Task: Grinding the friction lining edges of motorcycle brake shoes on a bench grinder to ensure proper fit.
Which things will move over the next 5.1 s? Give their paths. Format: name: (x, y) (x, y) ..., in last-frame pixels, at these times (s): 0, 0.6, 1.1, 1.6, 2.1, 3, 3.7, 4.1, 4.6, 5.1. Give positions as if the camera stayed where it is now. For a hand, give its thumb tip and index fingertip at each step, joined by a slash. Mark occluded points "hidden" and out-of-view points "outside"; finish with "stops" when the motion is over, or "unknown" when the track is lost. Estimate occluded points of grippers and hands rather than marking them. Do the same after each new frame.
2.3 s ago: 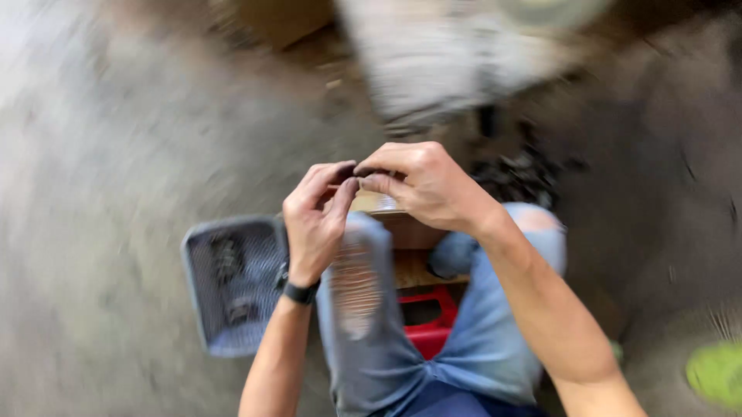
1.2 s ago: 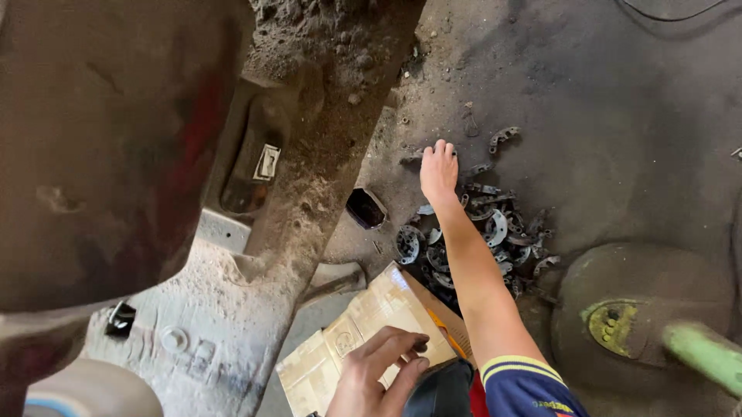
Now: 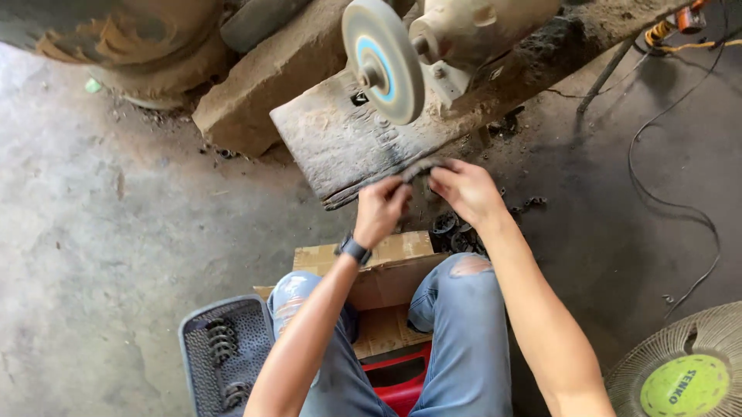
curved metal brake shoe: (420, 168) (397, 142) (396, 139) (397, 139) (405, 138) (373, 140) (385, 136) (386, 136) (381, 142) (381, 141)
left hand: (407, 189)/(408, 186) (385, 150)/(385, 146) (388, 138)/(387, 134) (390, 138)/(390, 134) (396, 139)/(393, 134) (365, 152)/(364, 145) (379, 148)/(376, 141) (380, 146)/(377, 142) (373, 148)/(370, 141) (374, 153)/(371, 147)
right hand: (436, 172)/(433, 162) (416, 143)/(410, 140) (418, 140)/(411, 137) (418, 140)/(411, 136) (425, 138)/(417, 135) (394, 137)/(387, 132) (407, 134)/(401, 130) (409, 132)/(402, 129) (403, 139)/(395, 136) (402, 136)/(395, 133)

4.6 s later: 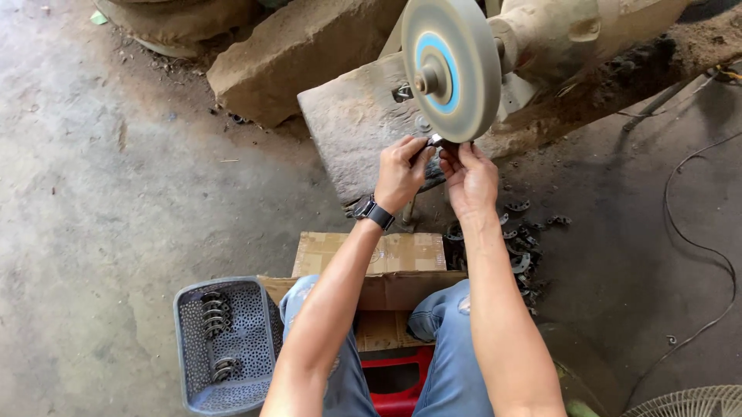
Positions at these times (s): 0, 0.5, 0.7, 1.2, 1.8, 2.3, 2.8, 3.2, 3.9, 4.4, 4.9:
curved metal brake shoe: (439, 141) (440, 141) (444, 138) (440, 137) (430, 139) (429, 141) (424, 134) (426, 136) (424, 137) (432, 135) (429, 133)
left hand: (431, 149)/(429, 141) (430, 155)/(428, 147) (434, 154)/(432, 149) (429, 153)/(427, 143) (421, 158)/(419, 151) (418, 160)/(419, 154) (411, 153)/(410, 145) stops
right hand: (465, 141)/(455, 136) (465, 140)/(457, 133) (468, 138)/(461, 130) (463, 138)/(456, 133) (455, 138)/(449, 132) stops

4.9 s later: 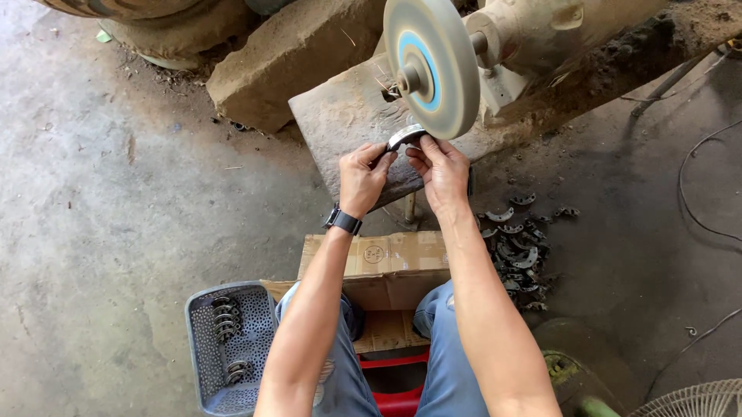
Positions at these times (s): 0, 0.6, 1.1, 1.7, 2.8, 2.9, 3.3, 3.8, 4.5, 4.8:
curved metal brake shoe: (405, 134) (401, 132) (395, 140) (406, 136) (434, 148) (440, 145) (439, 144) (417, 142) (436, 140) (422, 138)
left hand: (393, 154)/(390, 145) (389, 154)/(386, 144) (378, 156)/(377, 145) (399, 148)/(396, 140) (419, 151)/(415, 146) (424, 145)/(425, 149) (423, 147)/(423, 152) (410, 165)/(412, 173) (415, 150)/(422, 134) (404, 151)/(405, 138)
right hand: (426, 139)/(420, 133) (422, 136)/(416, 131) (417, 142)/(408, 137) (432, 140)/(423, 136) (454, 151)/(444, 150) (459, 150)/(449, 151) (458, 143)/(450, 142) (433, 138)/(429, 135) (456, 144)/(448, 139) (446, 138)/(438, 134)

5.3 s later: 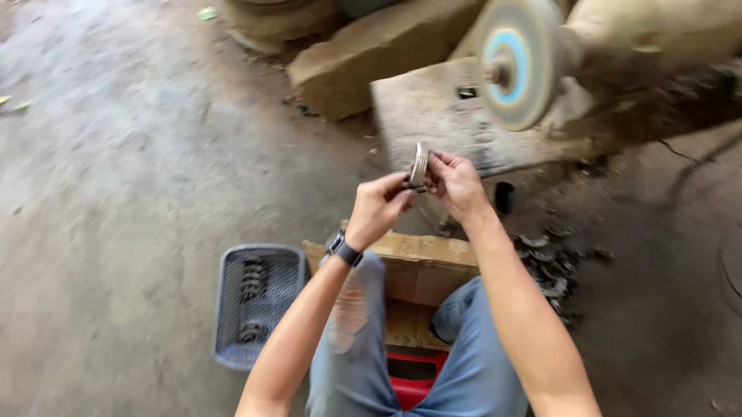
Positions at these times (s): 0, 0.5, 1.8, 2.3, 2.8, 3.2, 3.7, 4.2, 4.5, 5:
curved metal brake shoe: (419, 166) (238, 260) (235, 326) (225, 335) stops
left hand: (410, 194)/(414, 178) (284, 277)/(278, 263) (251, 328)/(253, 328) (248, 298)/(239, 301) (285, 237)/(276, 225) (511, 296)/(518, 283) (566, 280)/(566, 271) (540, 271)/(539, 261) (536, 268)/(538, 255) (539, 256)/(543, 245)
right hand: (433, 153)/(424, 156) (276, 230)/(273, 225) (206, 282)/(205, 273) (209, 271)/(208, 263) (309, 234)/(306, 222) (630, 264)/(629, 259) (492, 290)/(507, 288) (511, 281)/(507, 284) (529, 303)/(528, 301) (523, 292)/(529, 298)

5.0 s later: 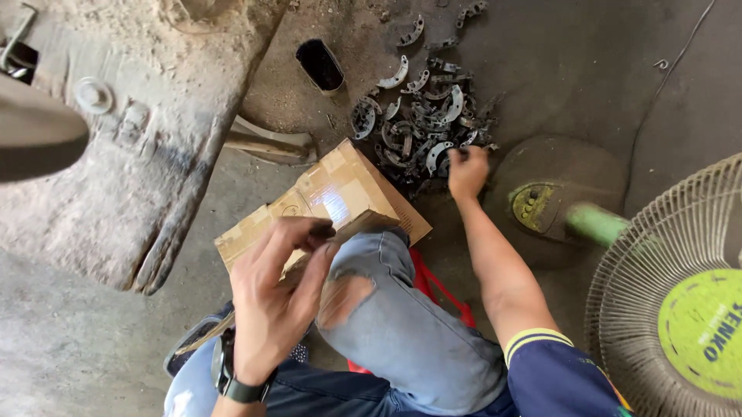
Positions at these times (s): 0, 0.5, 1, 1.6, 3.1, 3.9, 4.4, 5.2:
dark curved brake shoe: hidden hidden (432, 167) (392, 141) (136, 175) (158, 179) (160, 178) (140, 169)
silver curved brake shoe: (436, 154) (441, 146) (318, 273) stops
left hand: (330, 246)/(322, 227) (342, 234)/(335, 216) (339, 238)/(330, 221) (308, 274)/(295, 241) (104, 206)/(96, 197) (150, 217)/(134, 202) (150, 216)/(140, 201) (97, 205)/(90, 193)
right hand: (452, 150)/(463, 150) (440, 141)/(443, 155) (425, 170)/(434, 165) (417, 133)/(401, 126) (192, 137)/(179, 137) (191, 141)/(184, 150) (192, 137)/(181, 148) (195, 123)/(180, 131)

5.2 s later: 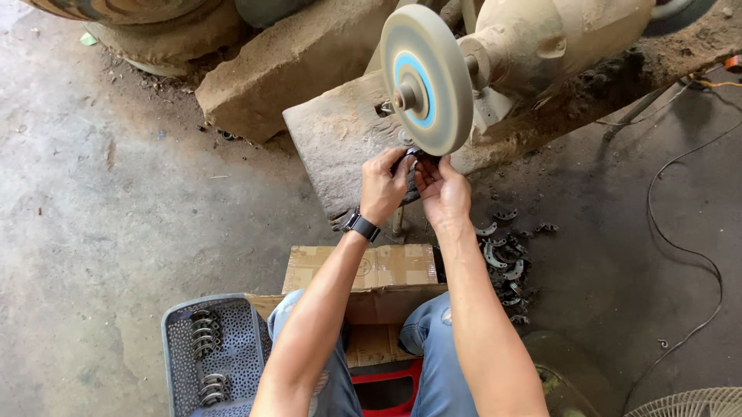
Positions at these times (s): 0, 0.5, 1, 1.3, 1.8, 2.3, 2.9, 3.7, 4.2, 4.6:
left hand: (410, 157)/(409, 151) (399, 164)/(397, 155) (407, 164)/(404, 156) (408, 166)/(405, 160) (411, 162)/(408, 152) (405, 171)/(402, 163) (402, 170)/(400, 160) (410, 154)/(410, 149) (413, 156)/(413, 150) (410, 162)/(410, 154)

